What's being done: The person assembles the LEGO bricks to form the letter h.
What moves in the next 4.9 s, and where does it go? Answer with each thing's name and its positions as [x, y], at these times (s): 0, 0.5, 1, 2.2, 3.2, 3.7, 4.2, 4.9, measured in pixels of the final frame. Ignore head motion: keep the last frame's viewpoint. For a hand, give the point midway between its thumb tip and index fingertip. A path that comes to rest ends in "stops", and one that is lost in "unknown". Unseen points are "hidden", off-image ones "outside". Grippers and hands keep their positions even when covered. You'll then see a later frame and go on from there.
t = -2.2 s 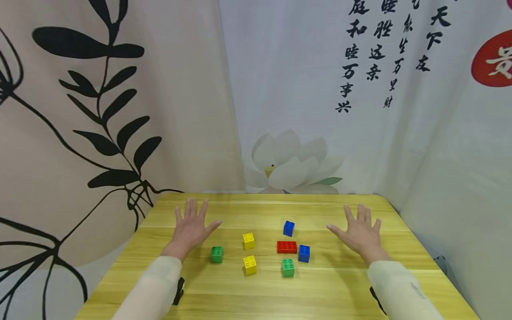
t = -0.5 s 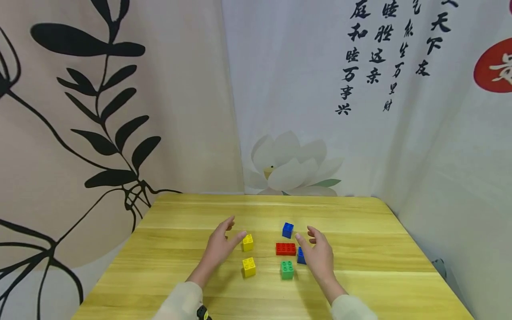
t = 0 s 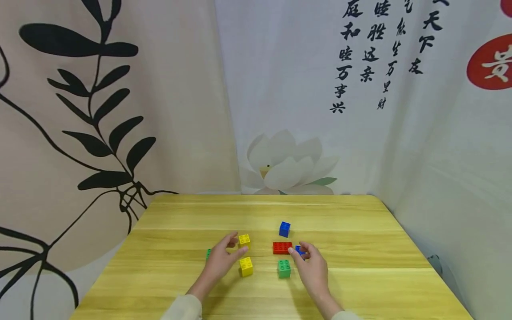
yellow square brick: [246, 266] [246, 266] [245, 266] [254, 264] [258, 262] stops
green square brick: [284, 268] [284, 268] [284, 267] [282, 261] [266, 251] [260, 252] stops
left hand: [238, 239] [239, 254] [238, 262] [250, 264] [253, 260] stops
right hand: [289, 245] [283, 259] [278, 265] [277, 260] [263, 249] [256, 251] [253, 250] [252, 251]

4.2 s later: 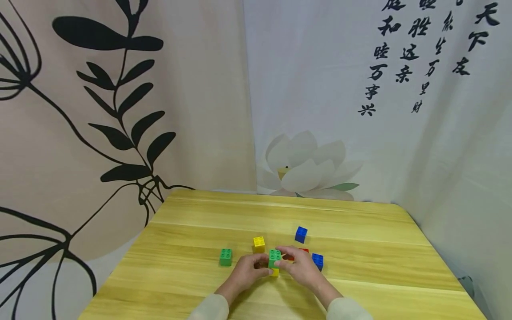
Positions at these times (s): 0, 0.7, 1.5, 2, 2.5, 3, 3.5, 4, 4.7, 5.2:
left hand: [269, 266] [269, 267] [269, 267] [265, 266] [265, 265] [259, 265] [252, 239] [277, 224] [302, 223] [297, 224]
right hand: [269, 255] [268, 256] [268, 256] [266, 255] [270, 253] [283, 252] [303, 241] [325, 242] [319, 255] [316, 257]

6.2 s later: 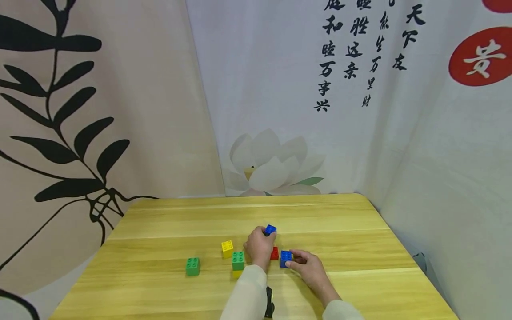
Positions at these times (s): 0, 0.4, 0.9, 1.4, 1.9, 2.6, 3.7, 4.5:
blue square brick: [270, 230] [272, 218] [285, 211] [286, 223] [288, 237] [286, 251] stops
left hand: [266, 230] [267, 217] [279, 209] [281, 219] [282, 231] [280, 243] [281, 248] [282, 248]

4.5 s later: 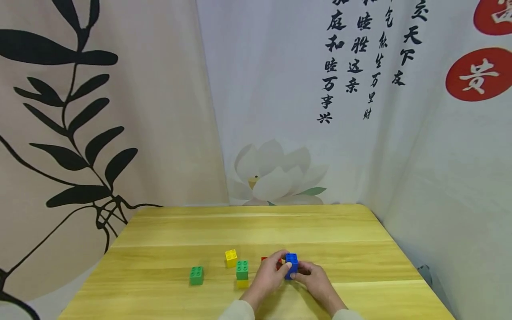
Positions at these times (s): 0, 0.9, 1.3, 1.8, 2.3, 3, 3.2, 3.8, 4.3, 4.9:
left hand: [286, 257] [293, 260] [294, 260] [290, 251] [280, 230] [245, 222] [238, 225] [228, 247] [227, 257] [226, 261]
right hand: [286, 268] [293, 270] [301, 269] [312, 259] [306, 246] [272, 240] [265, 245] [259, 254] [262, 256] [265, 258]

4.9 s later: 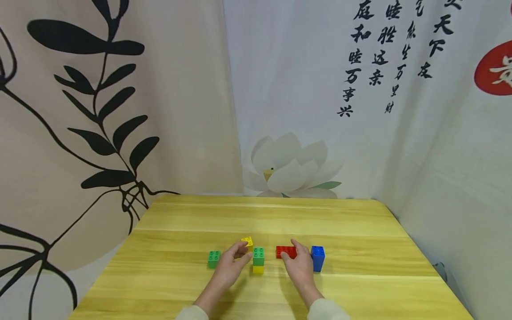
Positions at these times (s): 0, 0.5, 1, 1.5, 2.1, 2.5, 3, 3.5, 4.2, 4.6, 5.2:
yellow square brick: [258, 269] [258, 269] [258, 269] [259, 270] [260, 270] [261, 269] [264, 269] [268, 268] [279, 267] [288, 267] [297, 267]
green square brick: [258, 256] [258, 256] [258, 256] [260, 256] [261, 257] [262, 256] [264, 256] [269, 255] [280, 254] [289, 253] [298, 254]
long red brick: [286, 252] [282, 251] [283, 251] [282, 251] [282, 239] [289, 230] [297, 222] [309, 224] [316, 232] [317, 235] [318, 238]
left hand: [245, 248] [247, 249] [247, 253] [252, 253] [253, 250] [255, 251] [257, 252] [262, 251] [274, 250] [283, 251] [292, 250]
right hand: [281, 246] [281, 251] [281, 255] [280, 254] [280, 243] [286, 234] [296, 225] [309, 225] [316, 234] [316, 238] [317, 239]

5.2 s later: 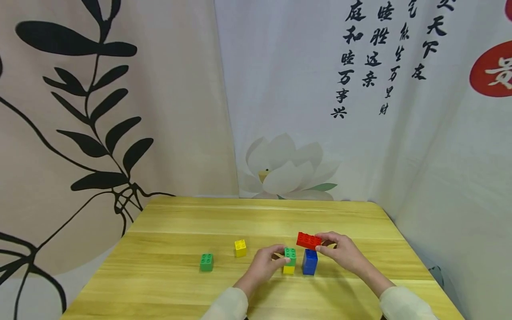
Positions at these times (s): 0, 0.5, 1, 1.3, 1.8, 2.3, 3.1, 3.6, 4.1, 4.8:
yellow square brick: [289, 270] [291, 270] [293, 270] [293, 270] [293, 270] [293, 270] [293, 270] [293, 270] [277, 272] [256, 273]
green square brick: [290, 257] [293, 257] [294, 261] [294, 261] [294, 261] [294, 261] [294, 261] [294, 261] [277, 264] [256, 265]
blue square brick: [310, 257] [310, 257] [310, 257] [310, 257] [310, 257] [310, 257] [310, 257] [310, 257] [295, 264] [274, 263]
blue square brick: [309, 269] [309, 269] [309, 269] [309, 269] [309, 269] [309, 269] [309, 269] [309, 269] [293, 272] [272, 273]
long red brick: [309, 241] [306, 245] [303, 248] [301, 249] [300, 250] [301, 250] [301, 251] [300, 251] [284, 252] [262, 253]
left hand: [284, 253] [287, 252] [287, 251] [287, 246] [288, 246] [290, 248] [290, 248] [289, 248] [272, 248] [249, 249]
right hand: [310, 242] [307, 244] [304, 247] [302, 247] [300, 249] [302, 248] [303, 249] [302, 249] [286, 250] [264, 251]

